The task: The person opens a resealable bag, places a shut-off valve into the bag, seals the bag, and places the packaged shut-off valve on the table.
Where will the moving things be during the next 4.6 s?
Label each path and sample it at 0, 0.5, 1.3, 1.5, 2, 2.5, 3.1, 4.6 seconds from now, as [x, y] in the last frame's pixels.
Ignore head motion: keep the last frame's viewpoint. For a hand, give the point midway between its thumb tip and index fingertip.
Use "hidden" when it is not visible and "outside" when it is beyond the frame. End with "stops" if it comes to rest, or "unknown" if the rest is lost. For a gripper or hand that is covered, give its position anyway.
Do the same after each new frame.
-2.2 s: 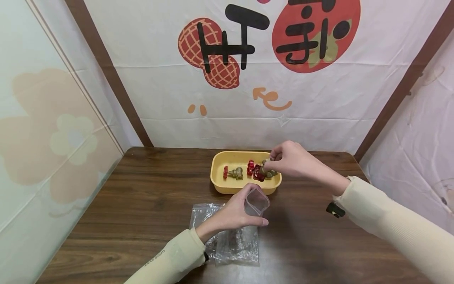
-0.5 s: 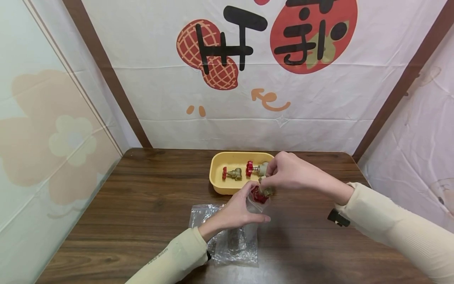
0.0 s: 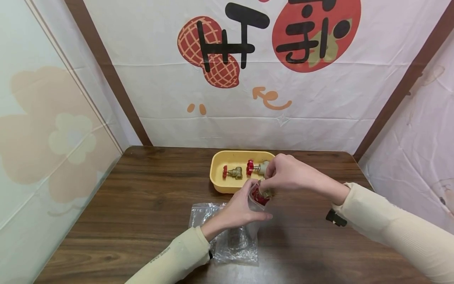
brass valve with dark red handwheel: [262, 194] [262, 197] [263, 202] [263, 203] [264, 204] [262, 207] hidden hidden
small clear resealable bag: [258, 210] [258, 212] [260, 214] [260, 214] [260, 215] [260, 217] [259, 222] [257, 226]
right hand: [259, 187] [259, 190] [258, 196] [258, 198] [257, 200] [258, 201] [257, 199] [253, 204]

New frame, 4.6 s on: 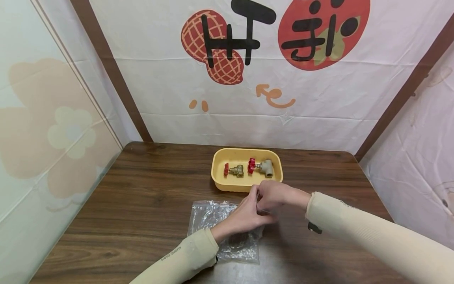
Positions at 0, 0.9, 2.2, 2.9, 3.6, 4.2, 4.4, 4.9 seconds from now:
small clear resealable bag: [260, 225] [259, 224] [256, 213] [258, 212] [262, 212] stops
left hand: [262, 203] [261, 203] [251, 208] [251, 205] [255, 204] [250, 198] stops
right hand: [256, 203] [254, 203] [259, 213] [262, 206] [268, 202] [269, 199] stops

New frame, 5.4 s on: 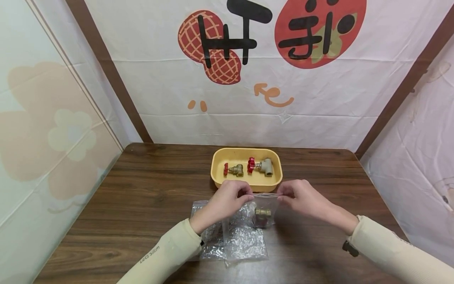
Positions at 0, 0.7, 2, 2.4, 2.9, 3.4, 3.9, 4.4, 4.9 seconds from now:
right hand: [270, 199] [271, 197] [244, 191] [244, 191] [248, 192] [251, 191] stops

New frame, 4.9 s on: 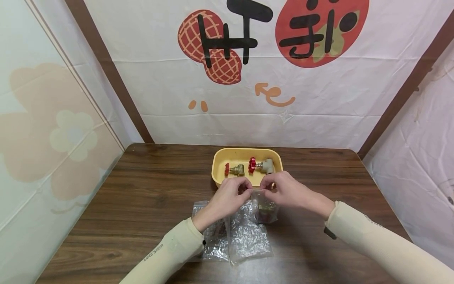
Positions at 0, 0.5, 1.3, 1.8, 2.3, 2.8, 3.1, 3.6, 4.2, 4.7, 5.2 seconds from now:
right hand: [254, 192] [256, 192] [251, 192] [259, 192] [258, 192] [262, 193] [263, 193] [263, 192] [266, 193] [268, 194] [271, 195]

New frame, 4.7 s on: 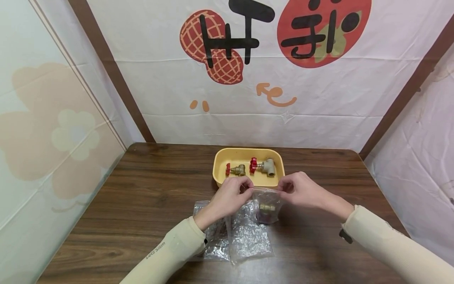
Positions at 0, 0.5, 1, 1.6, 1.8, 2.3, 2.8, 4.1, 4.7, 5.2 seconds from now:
brass valve with dark red handwheel: [266, 211] [266, 212] [266, 211] [266, 212] [266, 211] [267, 211] [266, 211] [272, 207] [280, 202] [289, 198]
small clear resealable bag: [267, 206] [268, 206] [268, 206] [268, 206] [268, 207] [268, 206] [268, 207] [274, 204] [282, 199] [291, 195]
right hand: [269, 194] [272, 195] [274, 195] [265, 194] [263, 194] [261, 194] [261, 195] [267, 194] [275, 191] [285, 187]

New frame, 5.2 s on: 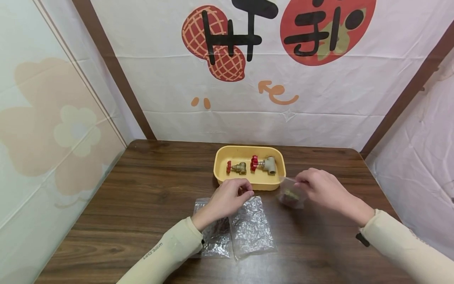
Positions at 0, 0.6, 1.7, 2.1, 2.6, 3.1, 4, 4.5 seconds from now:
brass valve with dark red handwheel: [290, 196] [301, 193] [322, 179] [326, 178] [327, 178] [328, 178] [326, 179] hidden
small clear resealable bag: [292, 193] [304, 189] [324, 175] [328, 173] stops
right hand: [287, 185] [297, 182] [319, 168] [325, 167] [328, 165] [326, 166] [310, 158] [280, 170]

